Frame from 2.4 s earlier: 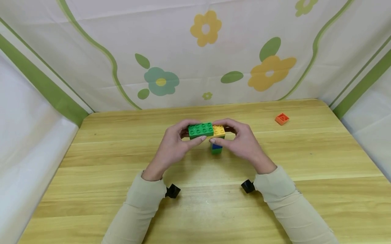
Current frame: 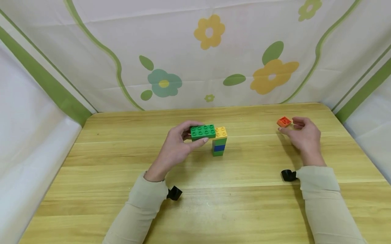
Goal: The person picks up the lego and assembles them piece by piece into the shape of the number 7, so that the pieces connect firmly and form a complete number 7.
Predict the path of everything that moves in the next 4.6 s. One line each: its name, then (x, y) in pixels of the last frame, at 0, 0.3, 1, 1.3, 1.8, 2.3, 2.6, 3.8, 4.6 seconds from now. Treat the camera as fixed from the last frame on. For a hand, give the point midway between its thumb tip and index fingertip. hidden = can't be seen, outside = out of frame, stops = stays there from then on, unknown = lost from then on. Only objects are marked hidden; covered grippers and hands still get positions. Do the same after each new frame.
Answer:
small orange lego brick: (283, 122) (283, 122) (283, 123) (284, 121) (276, 116) (260, 118) (253, 119) (232, 124) (222, 128)
right hand: (290, 122) (289, 122) (288, 123) (287, 122) (278, 114) (261, 118) (252, 119) (231, 127) (221, 130)

